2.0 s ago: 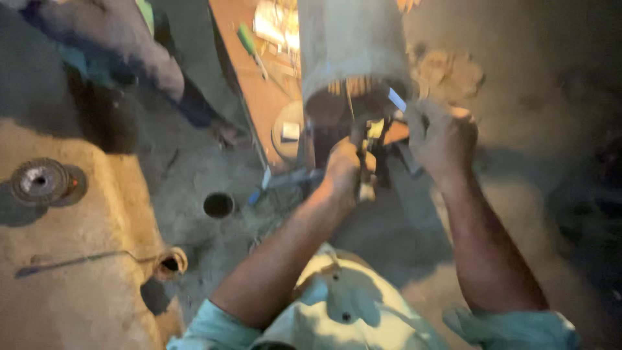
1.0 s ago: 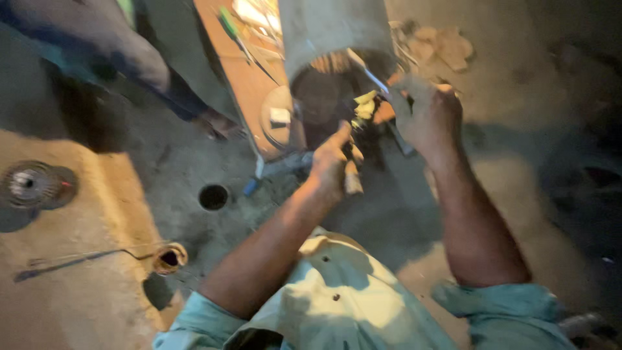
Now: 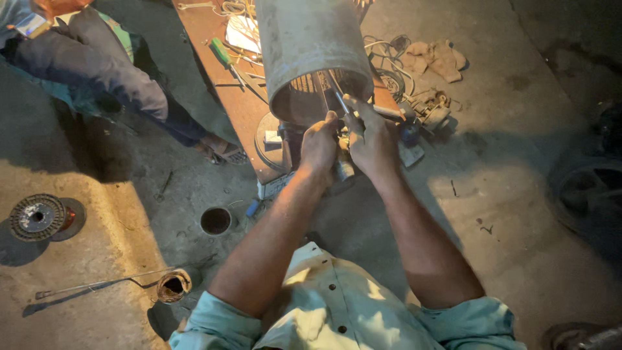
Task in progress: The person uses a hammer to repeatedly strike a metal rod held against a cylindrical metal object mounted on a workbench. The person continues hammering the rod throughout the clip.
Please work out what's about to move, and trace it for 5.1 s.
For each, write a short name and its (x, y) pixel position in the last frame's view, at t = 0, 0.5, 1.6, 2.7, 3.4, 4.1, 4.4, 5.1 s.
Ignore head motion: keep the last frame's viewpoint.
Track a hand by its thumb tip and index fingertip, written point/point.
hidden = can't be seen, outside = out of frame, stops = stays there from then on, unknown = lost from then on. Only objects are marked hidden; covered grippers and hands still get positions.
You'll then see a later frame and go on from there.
small hammer with red-tipped head: (343, 103) (342, 124) (353, 196) (341, 199) (360, 192) (358, 158) (356, 180) (350, 179)
flat metal rod with handle: (328, 114) (321, 153) (292, 133) (298, 105) (311, 154) (327, 150) (314, 157) (296, 152)
left hand: (333, 102)/(350, 119) (319, 160)/(331, 176) (291, 132)/(300, 150) (293, 97)/(302, 116) (308, 160)/(318, 176) (330, 143)/(329, 160) (321, 167)/(321, 175) (293, 156)/(301, 162)
right hand: (352, 117)/(347, 92) (357, 153)/(354, 135) (372, 220)/(374, 208) (361, 224)/(363, 213) (380, 223)/(378, 212) (382, 187)/(380, 173) (376, 206)/(375, 192) (364, 210)/(367, 194)

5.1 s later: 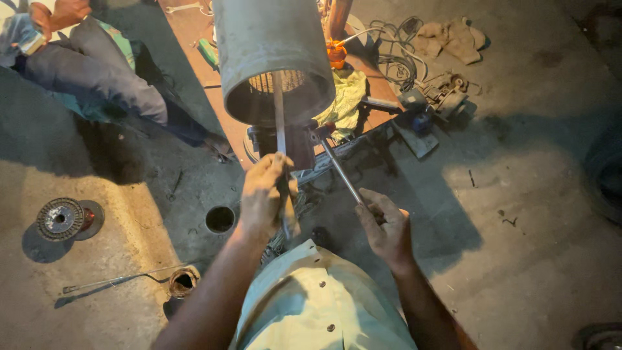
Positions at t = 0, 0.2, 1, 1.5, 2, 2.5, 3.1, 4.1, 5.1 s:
small hammer with red-tipped head: (343, 176) (340, 175) (329, 114) (348, 122) (348, 132) (351, 128) (371, 158) (380, 153) (376, 150)
flat metal rod with handle: (282, 152) (287, 159) (308, 129) (316, 128) (316, 129) (306, 136) (294, 173) (287, 151) (300, 170)
left hand: (279, 156)/(289, 162) (282, 167)/(293, 178) (304, 130)/(316, 138) (310, 129)/(323, 144) (309, 129)/(321, 143) (298, 135)/(309, 150) (291, 188)/(304, 192) (290, 151)/(296, 160) (298, 184)/(304, 194)
right hand: (359, 208)/(362, 192) (357, 205)/(361, 189) (340, 140)/(340, 116) (367, 156)/(374, 138) (363, 153)/(369, 150) (371, 154)/(376, 160) (380, 182)/(385, 190) (379, 176)/(373, 180) (381, 171)/(377, 176)

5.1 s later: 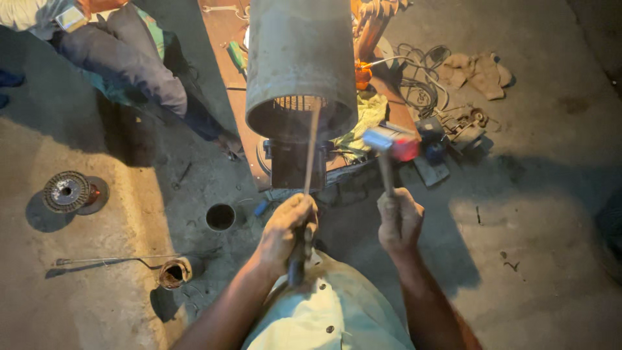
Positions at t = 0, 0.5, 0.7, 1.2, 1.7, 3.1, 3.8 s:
small hammer with red-tipped head: (387, 177) (364, 187) (357, 198) (351, 207) (350, 205) (364, 195) (362, 189)
flat metal rod with handle: (308, 185) (293, 207) (296, 209) (280, 209) (275, 209) (315, 211) (314, 157)
left hand: (304, 199)/(308, 209) (297, 239)/(298, 230) (299, 242)/(299, 232) (274, 257)/(271, 233) (257, 272)/(265, 242) (322, 293)/(337, 284) (321, 238)/(345, 222)
right hand: (388, 199)/(383, 203) (362, 216)/(365, 233) (359, 227)/(365, 243) (347, 234)/(358, 248) (346, 237)/(355, 250) (374, 225)/(373, 220) (367, 220)/(372, 214)

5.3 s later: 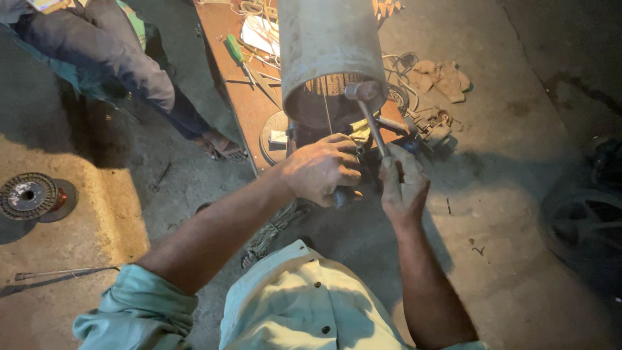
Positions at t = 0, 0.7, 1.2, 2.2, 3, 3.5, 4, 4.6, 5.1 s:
small hammer with red-tipped head: (375, 131) (359, 131) (374, 141) (357, 155) (377, 136) (382, 134) (401, 126) (390, 124) (401, 128)
flat metal rod with handle: (330, 131) (323, 140) (322, 138) (316, 172) (327, 156) (339, 151) (367, 151) (366, 152) (361, 154)
left hand: (342, 203)/(353, 183) (348, 217)/(339, 190) (350, 217)/(334, 195) (321, 252)/(331, 236) (331, 244)/(352, 216) (361, 228)/(366, 208) (371, 227)/(379, 212) (377, 225)/(386, 210) (371, 232)/(380, 218)
right hand: (387, 159)/(388, 147) (378, 152)/(380, 141) (388, 165)/(389, 156) (369, 179)/(369, 169) (382, 166)/(378, 162) (398, 159)/(402, 148) (412, 148)/(412, 154) (402, 148)/(407, 156) (409, 149)/(410, 152)

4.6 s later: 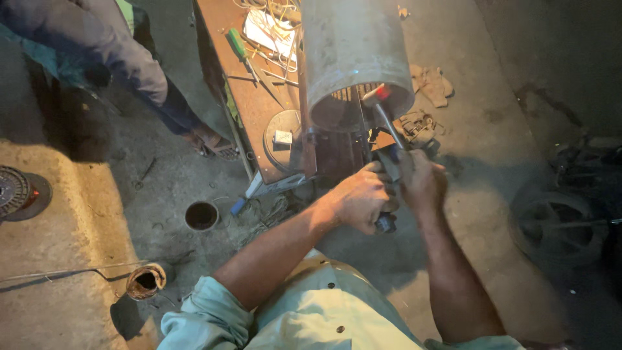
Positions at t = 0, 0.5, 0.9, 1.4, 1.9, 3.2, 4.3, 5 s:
small hammer with red-tipped head: (392, 128) (405, 133) (405, 129) (406, 127) (392, 126) (417, 142) (407, 166) (406, 175)
flat metal rod with handle: (370, 156) (364, 157) (362, 159) (372, 158) (369, 158) (365, 157) (350, 164) (349, 149)
left hand: (379, 227)/(388, 213) (373, 233)/(382, 220) (362, 236)/(368, 223) (393, 234)/(391, 215) (384, 234)/(388, 215) (382, 238)/(385, 218) (351, 231)/(363, 217) (386, 220)/(361, 212)
right hand: (403, 152)/(407, 160) (413, 154)/(412, 157) (412, 150)/(410, 154) (415, 143)/(417, 147) (401, 141)/(409, 149) (420, 149)/(418, 143) (413, 180)/(415, 185) (411, 186)/(412, 194)

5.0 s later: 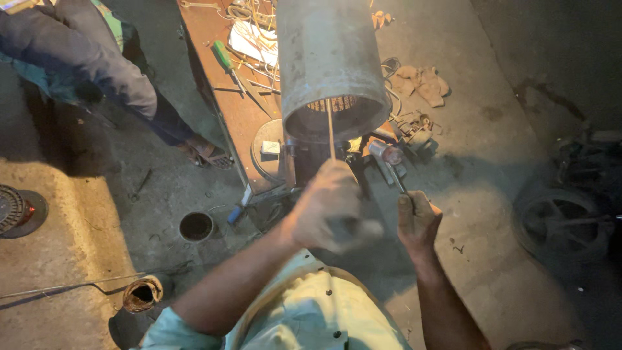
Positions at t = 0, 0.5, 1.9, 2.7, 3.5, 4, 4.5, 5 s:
small hammer with red-tipped head: (398, 180) (390, 175) (389, 155) (382, 154) (365, 156) (378, 152) (384, 141) (377, 138)
flat metal rod with handle: (333, 158) (343, 186) (355, 167) (352, 166) (343, 167) (339, 168) (346, 162) (347, 167)
left hand: (373, 230)/(347, 222) (345, 263)/(359, 246) (358, 244)/(371, 234) (362, 240)/(357, 227) (351, 243)/(362, 230) (360, 246)/(370, 224) (380, 235)/(373, 219) (380, 241)/(369, 226)
right hand: (402, 192)/(404, 199) (398, 191)/(400, 194) (395, 172)/(394, 180) (388, 165)/(376, 182) (375, 171)/(377, 183) (390, 172)/(389, 176) (394, 154)/(397, 158) (392, 157)/(401, 163)

